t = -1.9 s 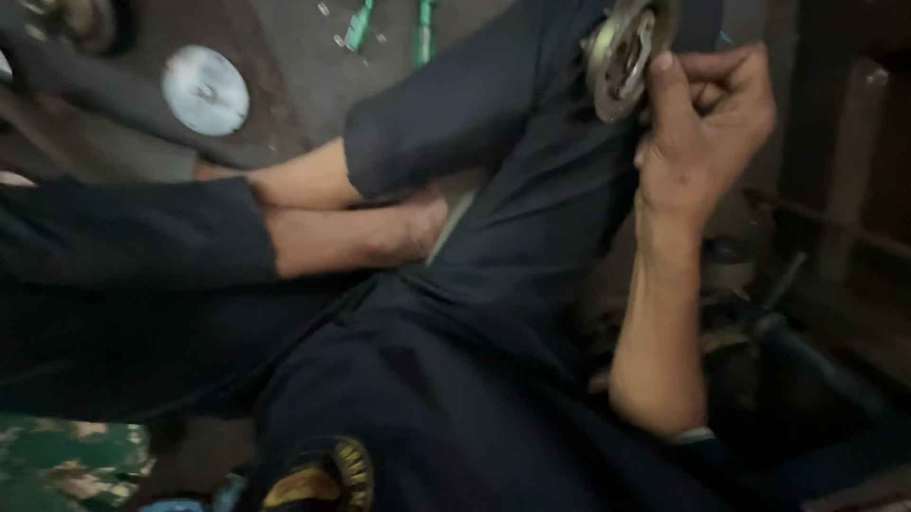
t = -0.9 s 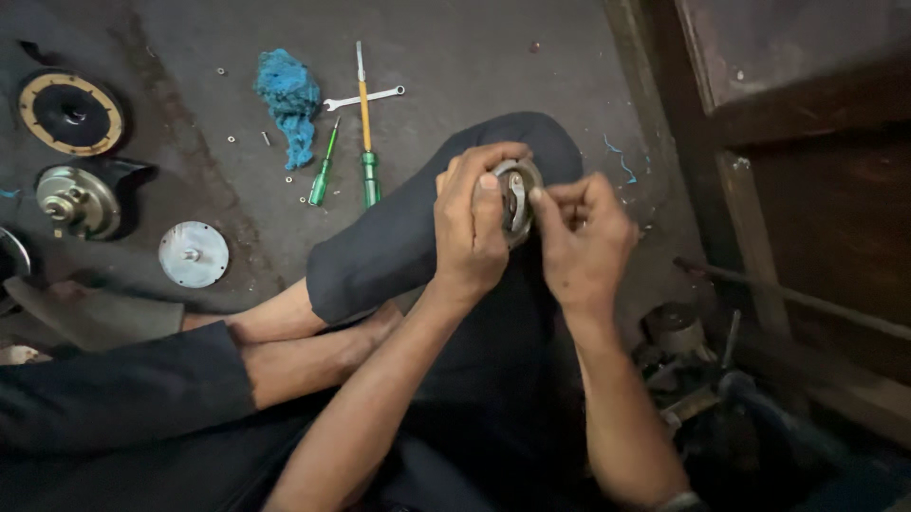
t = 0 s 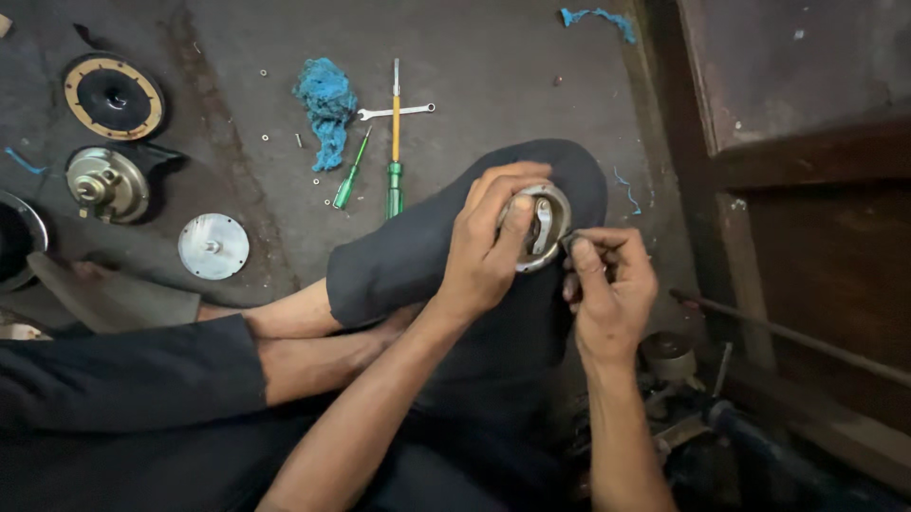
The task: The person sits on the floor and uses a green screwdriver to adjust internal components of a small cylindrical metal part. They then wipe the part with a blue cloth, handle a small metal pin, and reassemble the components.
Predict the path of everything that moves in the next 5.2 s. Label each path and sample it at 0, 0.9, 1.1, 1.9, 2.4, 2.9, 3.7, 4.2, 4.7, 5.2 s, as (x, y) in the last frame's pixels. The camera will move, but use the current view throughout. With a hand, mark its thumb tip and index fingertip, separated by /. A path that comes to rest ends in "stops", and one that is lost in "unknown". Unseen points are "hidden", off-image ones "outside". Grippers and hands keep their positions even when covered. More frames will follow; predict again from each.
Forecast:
round metal horn housing: (535, 228) (306, 325) (294, 330) outside outside (21, 316) (103, 348) (99, 336) (100, 341) (105, 322)
small green screwdriver: (352, 172) (352, 172) (352, 172) (352, 172) (369, 143) (282, 191) (66, 389) (58, 379) (50, 380) (56, 359)
small gray sandpaper scrap: (569, 243) (422, 272) (415, 269) hidden hidden hidden (284, 250) stops
left hand: (522, 199)/(539, 187) (220, 304)/(302, 237) (197, 311)/(289, 236) outside outside outside (33, 320)/(84, 290) (17, 310)/(72, 281) (19, 314)/(73, 283) (21, 304)/(67, 268)
right hand: (581, 242)/(583, 242) (401, 280)/(398, 270) (392, 280)/(388, 273) (303, 207)/(310, 195) (359, 155)/(387, 143) (327, 208)/(314, 203) (121, 385)/(156, 361) (154, 391)/(106, 357) (150, 381)/(104, 351) (160, 376)/(138, 343)

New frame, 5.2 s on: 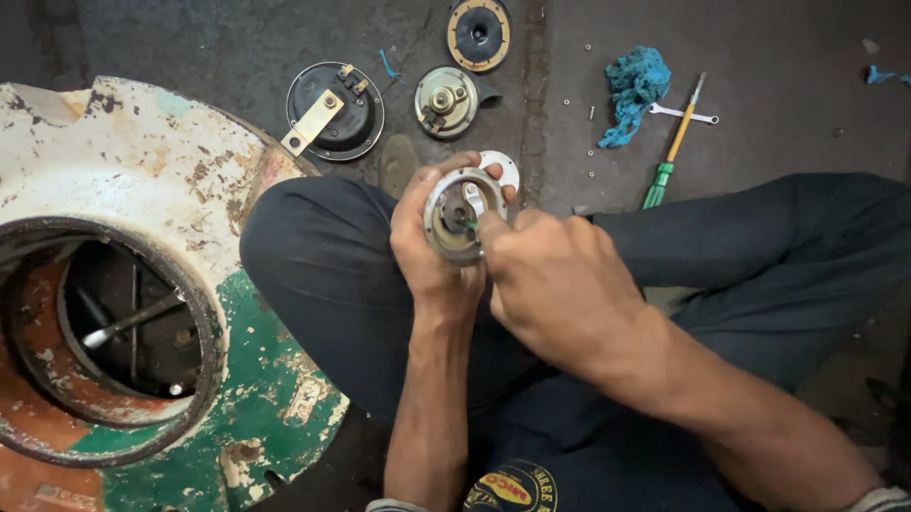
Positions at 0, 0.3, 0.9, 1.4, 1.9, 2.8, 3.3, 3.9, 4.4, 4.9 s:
round metal horn housing: (464, 213) (457, 202) (452, 201) (446, 201) (453, 206) (436, 193) (436, 192) (452, 208) (446, 204) (456, 210)
small green screwdriver: (473, 225) (464, 218) (460, 220) (459, 220) (464, 220) (450, 216) (451, 215) (461, 210) stops
left hand: (422, 175)/(464, 161) (416, 175)/(454, 155) (405, 174)/(443, 153) (402, 171)/(438, 151) (417, 175)/(449, 158) (396, 160)/(432, 144) (391, 158)/(429, 142) (425, 173)/(458, 163) (409, 168)/(446, 157) (427, 171)/(452, 164)
right hand: (506, 272)/(500, 239) (481, 272)/(479, 224) (478, 273)/(473, 221) (490, 267)/(475, 218) (511, 273)/(486, 217) (476, 256)/(468, 211) (478, 255)/(469, 209) (498, 232)/(498, 214) (491, 236)/(488, 218) (511, 245)/(515, 228)

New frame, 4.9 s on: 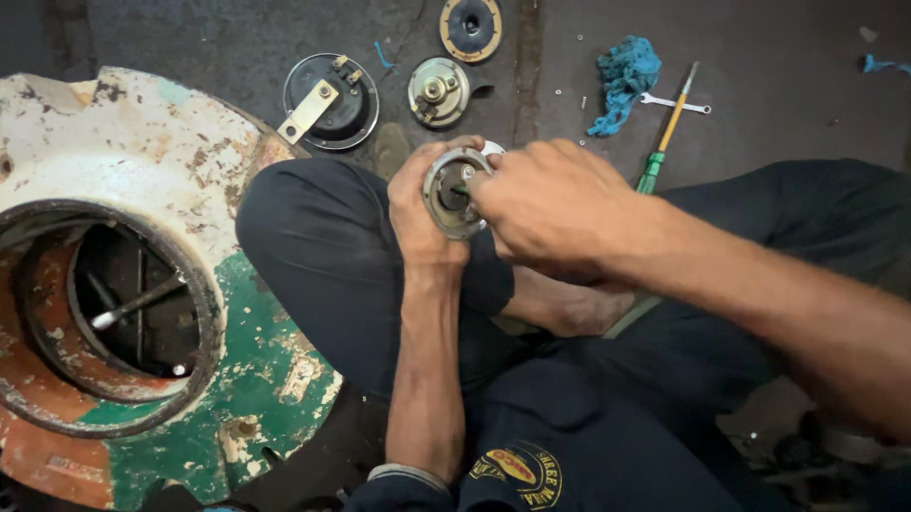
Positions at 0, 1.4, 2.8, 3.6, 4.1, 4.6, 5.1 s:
round metal horn housing: (458, 191) (453, 175) (462, 187) (469, 203) (476, 222) stops
small green screwdriver: (464, 189) (467, 188) (478, 189) (484, 199) (501, 212) (489, 225) (498, 223)
left hand: (429, 152)/(454, 145) (410, 144)/(444, 129) (425, 146)/(462, 140) (444, 151)/(475, 161) (474, 174)/(487, 166) (472, 166)/(492, 184) (466, 157)/(491, 182)
right hand: (513, 221)/(517, 205) (473, 211)/(489, 208) (495, 211)/(518, 205) (504, 212)/(523, 191) (517, 221)/(542, 194) (507, 231)/(544, 223) (512, 219)/(521, 213)

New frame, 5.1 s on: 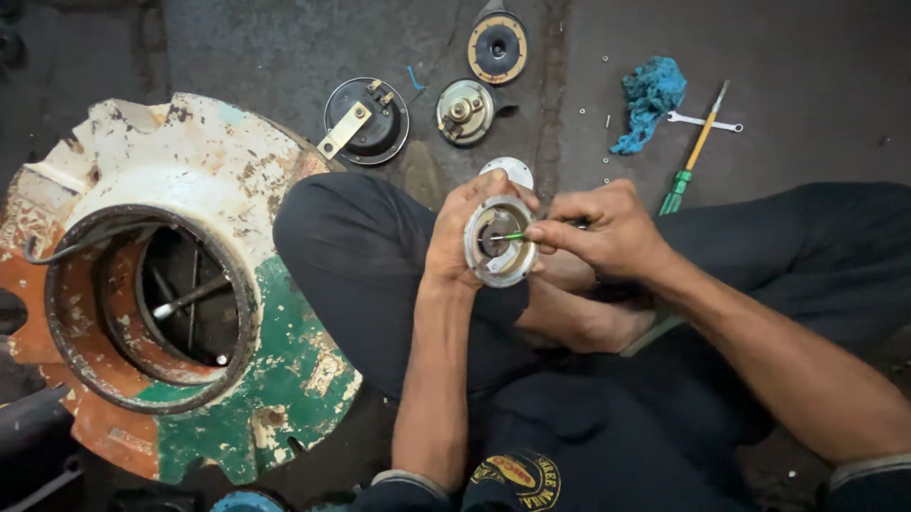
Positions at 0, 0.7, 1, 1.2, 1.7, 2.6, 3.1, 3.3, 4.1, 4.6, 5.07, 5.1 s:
round metal horn housing: (500, 240) (521, 245) (529, 211) (504, 217) (521, 228) (516, 233) (527, 234) (528, 233) (510, 238) (524, 238) (529, 252) (537, 262)
small green screwdriver: (521, 236) (552, 234) (669, 211) (569, 240) (550, 235) (544, 229) (542, 226) (547, 231) (534, 228) (543, 233) stops
left hand: (493, 174)/(516, 198) (503, 181)/(529, 205) (489, 160)/(523, 171) (460, 159)/(504, 170) (466, 172)/(510, 187) (476, 179)/(523, 194) (495, 174)/(525, 193) (495, 173)/(526, 191) (479, 179)/(507, 195) (486, 181)/(521, 200) (526, 194)/(549, 193) (531, 195)/(552, 193)
right hand: (533, 233)/(543, 228) (571, 219)/(581, 212) (649, 215)/(655, 215) (605, 236)/(610, 228) (564, 235)/(574, 225) (530, 237)/(540, 220) (541, 217)/(553, 199) (554, 222)/(565, 199) (546, 232)/(567, 205) (552, 230)/(581, 217) (541, 237)/(559, 211) (541, 236)/(557, 209)

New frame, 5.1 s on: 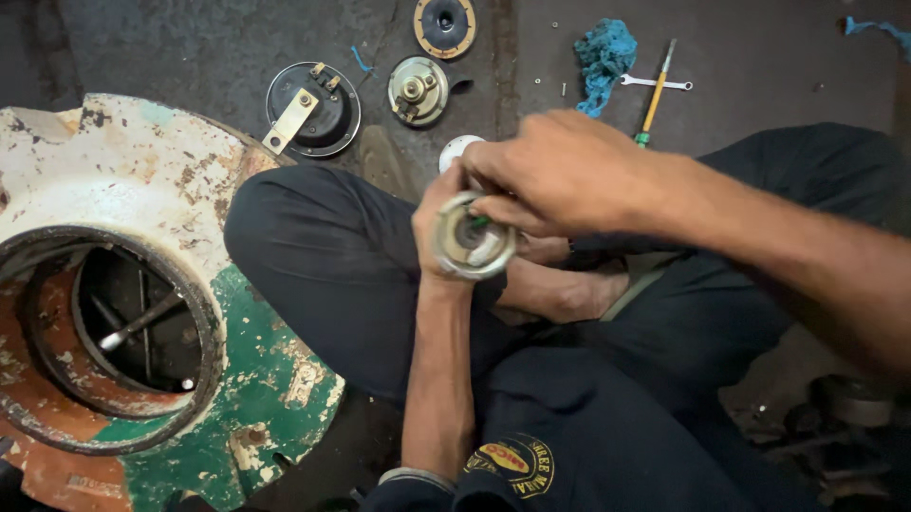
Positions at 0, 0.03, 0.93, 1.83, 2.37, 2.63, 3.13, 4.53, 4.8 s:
round metal horn housing: (474, 235) (484, 244) (465, 230) (496, 252) (484, 248) (500, 268) (524, 276) (522, 248) (518, 246)
small green screwdriver: (480, 219) (479, 219) (472, 226) hidden hidden (503, 255) (524, 259) (572, 211) (548, 243)
left hand: (461, 174)/(486, 170) (467, 175)/(489, 170) (425, 171)/(464, 189) (470, 178)/(525, 189) (461, 175)/(494, 190) (512, 208)/(540, 219) (546, 228)/(566, 239) (508, 177)/(535, 204) (503, 179)/(525, 204)
right hand: (480, 221)/(495, 189) (480, 219)/(494, 188) (486, 231)/(509, 206) (496, 211)/(501, 191) (496, 231)/(507, 202) (500, 243)/(491, 217) (517, 244)/(510, 217) (578, 248)/(582, 206) (558, 267)/(547, 237)

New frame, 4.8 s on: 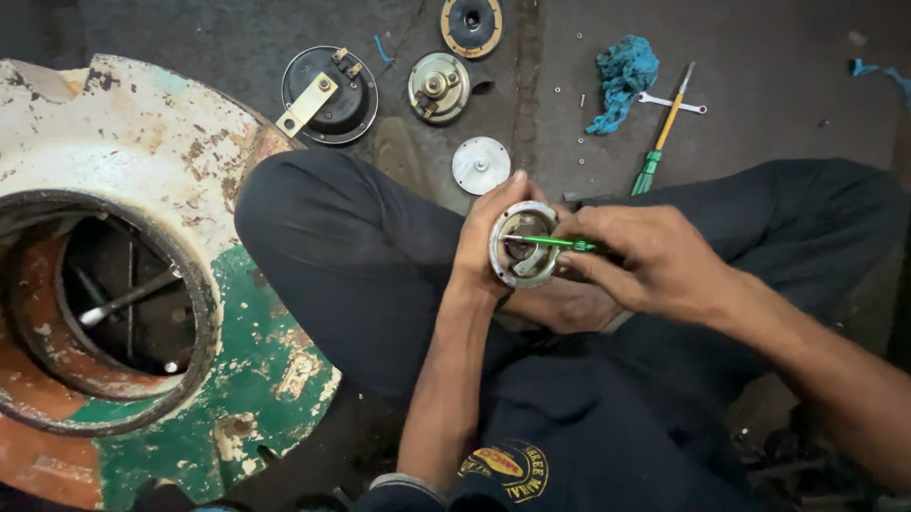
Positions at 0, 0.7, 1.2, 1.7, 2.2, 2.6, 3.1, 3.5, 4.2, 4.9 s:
round metal horn housing: (527, 245) (522, 245) (519, 248) (517, 230) (512, 252) (503, 253) (499, 241) (495, 231) (524, 222) (526, 230)
small green screwdriver: (562, 243) (512, 251) (510, 247) (545, 241) (754, 162) (756, 153) (803, 114) (834, 89) (621, 243) (540, 234)
left hand: (517, 175)/(538, 203) (517, 179)/(533, 207) (517, 182)/(530, 207) (501, 171)/(517, 189) (495, 181)/(519, 208) (474, 183)/(507, 207) (461, 177)/(495, 197) (457, 172)/(493, 187) (486, 161)/(525, 169) (504, 167)/(527, 184)
right hand: (570, 268)/(562, 237) (533, 265)/(533, 246) (521, 264)/(534, 241) (539, 257)/(557, 238) (721, 174)/(734, 174) (724, 162)/(738, 163) (823, 54)/(837, 55) (786, 113)/(796, 115) (618, 257)/(617, 231) (562, 260)/(554, 229)

